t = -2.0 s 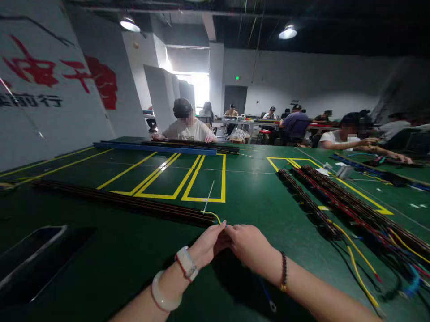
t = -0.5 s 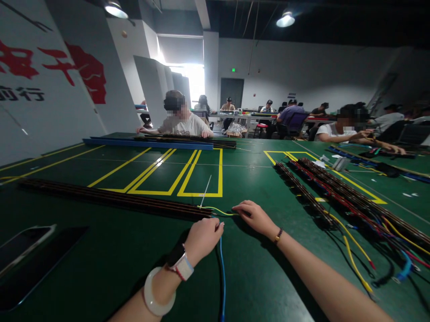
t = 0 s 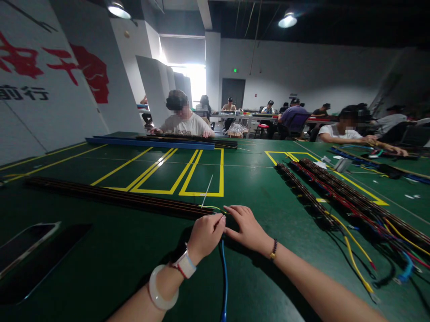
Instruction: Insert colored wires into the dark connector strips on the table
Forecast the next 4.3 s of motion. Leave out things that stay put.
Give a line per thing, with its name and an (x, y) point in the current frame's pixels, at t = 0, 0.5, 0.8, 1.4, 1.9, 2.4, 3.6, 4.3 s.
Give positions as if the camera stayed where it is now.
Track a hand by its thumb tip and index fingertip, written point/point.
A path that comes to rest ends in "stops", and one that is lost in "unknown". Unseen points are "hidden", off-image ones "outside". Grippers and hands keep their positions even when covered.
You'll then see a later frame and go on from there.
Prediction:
left hand: (224, 218)/(223, 232) (236, 226)/(231, 243) (235, 221)/(236, 238) (227, 218)/(227, 222) (226, 220)/(230, 221) (227, 218)/(232, 225) (227, 227)/(222, 234) (228, 215)/(227, 233)
right hand: (225, 229)/(224, 209) (232, 224)/(233, 222) (234, 222)/(231, 220) (229, 231)/(224, 228) (229, 229)/(223, 221) (235, 213)/(229, 209) (231, 220)/(226, 211) (229, 223)/(229, 218)

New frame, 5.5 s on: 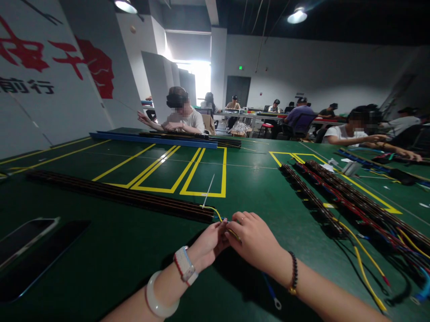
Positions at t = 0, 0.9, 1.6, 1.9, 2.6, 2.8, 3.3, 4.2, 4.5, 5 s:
right hand: (227, 235)/(228, 232) (241, 222)/(232, 216) (241, 218)/(232, 217) (240, 217)/(233, 217) (235, 228)/(235, 216) (236, 226)/(236, 224) (232, 234)/(227, 230) (237, 238)/(227, 231) (243, 221)/(233, 215) (243, 218)/(231, 215)

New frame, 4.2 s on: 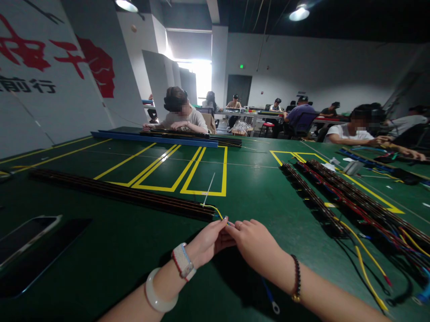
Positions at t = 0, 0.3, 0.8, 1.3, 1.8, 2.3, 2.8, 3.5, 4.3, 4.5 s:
left hand: (230, 219)/(232, 225) (228, 217)/(236, 228) (231, 220)/(232, 231) (226, 226)/(222, 234) (231, 221)/(229, 237) (231, 220)/(230, 235) (229, 217)/(235, 224) (229, 221)/(231, 224) (228, 221)/(234, 227) (230, 221)/(233, 229)
right hand: (237, 237)/(227, 230) (243, 220)/(233, 213) (243, 217)/(232, 214) (241, 219)/(232, 215) (227, 232)/(227, 211) (231, 223)/(230, 220) (231, 229)/(224, 224) (232, 223)/(231, 223) (241, 216)/(231, 210) (242, 215)/(232, 211)

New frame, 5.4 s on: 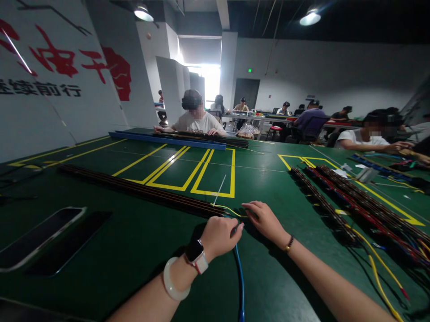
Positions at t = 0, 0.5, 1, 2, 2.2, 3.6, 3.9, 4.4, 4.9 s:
dark connector strip bundle with yellow and blue wires: (144, 191) (133, 189) (151, 182) (184, 168) (186, 166) (176, 163) stops
dark connector strip with red, blue and green wires and black end box: (356, 201) (356, 201) (356, 201) (356, 201) (356, 201) hidden (360, 204) (361, 200) (391, 198)
right hand: (247, 213)/(241, 207) (209, 214)/(218, 204) unknown

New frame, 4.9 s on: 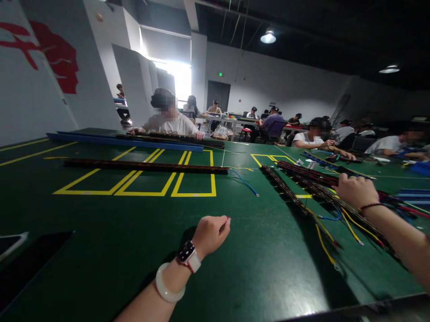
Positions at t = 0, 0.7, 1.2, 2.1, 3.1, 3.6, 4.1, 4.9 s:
dark connector strip with red, blue and green wires and black end box: (322, 180) hidden (140, 191) (167, 196) (183, 197) (180, 197) (179, 199) (165, 207)
left hand: (229, 221)/(224, 233) (235, 242)/(227, 249) (242, 270)/(233, 265) (215, 210)/(213, 221) (224, 215)/(225, 211) (218, 216)/(222, 217) (217, 218)/(221, 221) (216, 214)/(222, 222)
right hand: (329, 187)/(333, 180) (235, 175)/(243, 170) (167, 198)/(174, 191) (221, 208)/(219, 201) (221, 217)/(224, 213) (225, 204)/(216, 205) (224, 205)/(215, 201) (222, 200)/(221, 208)

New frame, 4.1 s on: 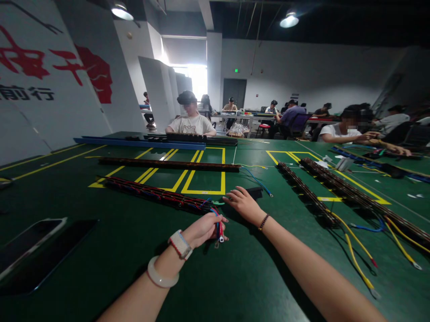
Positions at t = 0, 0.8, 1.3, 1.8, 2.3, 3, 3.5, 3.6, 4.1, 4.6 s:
right hand: (232, 204)/(223, 200) (227, 199)/(227, 207) (197, 194)/(201, 196) (217, 202)/(218, 199) (236, 209)/(229, 205) (241, 204)/(233, 199) (236, 220)/(231, 214) (237, 217)/(232, 216) (237, 215)/(238, 216) (235, 215)/(234, 219)

